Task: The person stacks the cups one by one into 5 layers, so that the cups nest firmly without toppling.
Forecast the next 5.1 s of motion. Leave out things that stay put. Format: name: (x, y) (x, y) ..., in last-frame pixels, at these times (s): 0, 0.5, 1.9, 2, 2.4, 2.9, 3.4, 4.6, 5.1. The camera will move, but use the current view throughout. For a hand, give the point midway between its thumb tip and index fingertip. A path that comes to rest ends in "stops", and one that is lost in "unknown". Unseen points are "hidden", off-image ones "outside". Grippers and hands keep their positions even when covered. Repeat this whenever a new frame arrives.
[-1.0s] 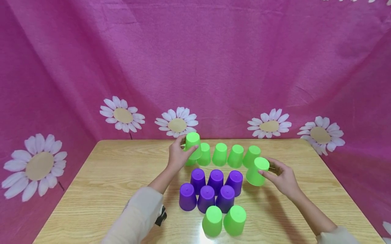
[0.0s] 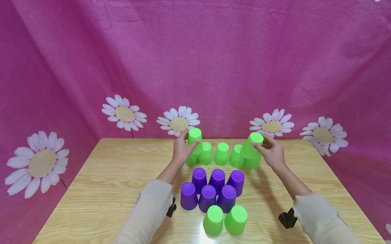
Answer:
left hand: (197, 134) (199, 133) (198, 132) (196, 131) (193, 131) (188, 133) (188, 141) (201, 180) (209, 200)
right hand: (256, 137) (253, 134) (256, 134) (257, 135) (259, 137) (256, 148) (254, 165) (245, 197) (242, 207)

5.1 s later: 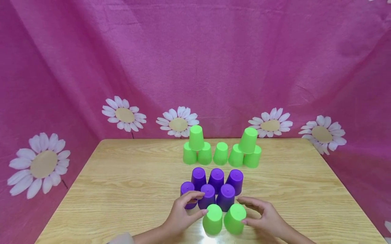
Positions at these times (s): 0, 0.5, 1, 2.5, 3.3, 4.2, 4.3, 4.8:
green plastic cup: (213, 219) (213, 219) (213, 219) (214, 209) (212, 189) (212, 169) (212, 168) (214, 159)
green plastic cup: (235, 218) (235, 219) (235, 218) (244, 199) (244, 185) (239, 174) (239, 173) (239, 164)
left hand: (208, 199) (213, 209) (216, 211) (217, 202) (216, 182) (215, 164) (215, 162) (216, 154)
right hand: (241, 206) (238, 208) (237, 209) (247, 189) (247, 176) (241, 165) (241, 164) (241, 156)

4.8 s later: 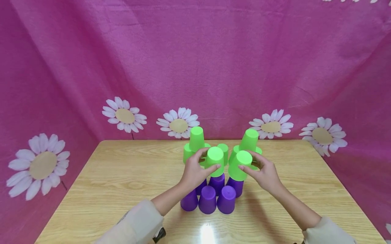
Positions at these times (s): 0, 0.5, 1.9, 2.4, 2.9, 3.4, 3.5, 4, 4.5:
green plastic cup: (214, 161) (214, 150) (213, 143) (214, 142) (215, 140) stops
green plastic cup: (240, 165) (237, 155) (231, 144) (231, 142) (232, 141) stops
left hand: (217, 155) (216, 145) (215, 138) (216, 137) (216, 135) (216, 134) stops
right hand: (242, 157) (239, 148) (232, 138) (234, 135) stops

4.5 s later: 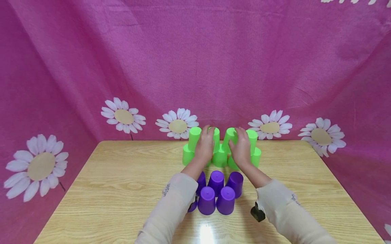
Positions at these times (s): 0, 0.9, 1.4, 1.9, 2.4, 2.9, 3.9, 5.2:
purple plastic cup: (202, 182) (202, 182) (202, 182) (202, 182) (202, 182) (202, 182) (199, 181) (195, 165)
purple plastic cup: (235, 183) (235, 183) (235, 183) (235, 183) (235, 183) (235, 183) (235, 183) (238, 169)
left hand: (215, 132) (211, 134) (207, 145) (202, 154) (202, 165) (202, 171) (202, 173) (198, 156)
right hand: (233, 133) (240, 138) (241, 147) (239, 157) (240, 166) (238, 173) (236, 176) (240, 161)

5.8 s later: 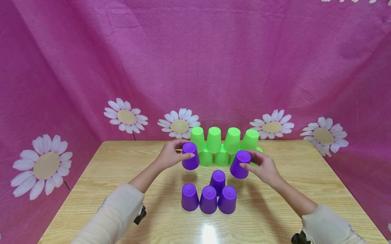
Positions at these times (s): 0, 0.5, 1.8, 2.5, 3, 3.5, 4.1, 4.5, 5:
purple plastic cup: (190, 155) (190, 146) (197, 125) (203, 122) stops
purple plastic cup: (241, 164) (238, 157) (235, 130) (230, 124) (227, 122) stops
left hand: (194, 148) (194, 138) (200, 117) (206, 113) (210, 113) (209, 112) (209, 110) (207, 111) (201, 117)
right hand: (243, 157) (240, 150) (238, 122) (233, 116) (229, 114) (230, 113) (230, 114) (232, 115) (238, 121)

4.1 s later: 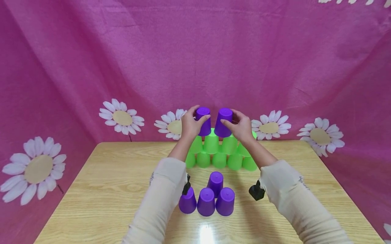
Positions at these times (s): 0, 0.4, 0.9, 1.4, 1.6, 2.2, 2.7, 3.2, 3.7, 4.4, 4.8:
left hand: (206, 111) (204, 112) (198, 118) (190, 130) (187, 134) (185, 148) (186, 165) (186, 179) (190, 188) (191, 192) (191, 193)
right hand: (227, 115) (230, 116) (236, 122) (237, 138) (234, 145) (228, 159) (224, 166) (222, 171) (219, 174) (217, 173) (215, 172)

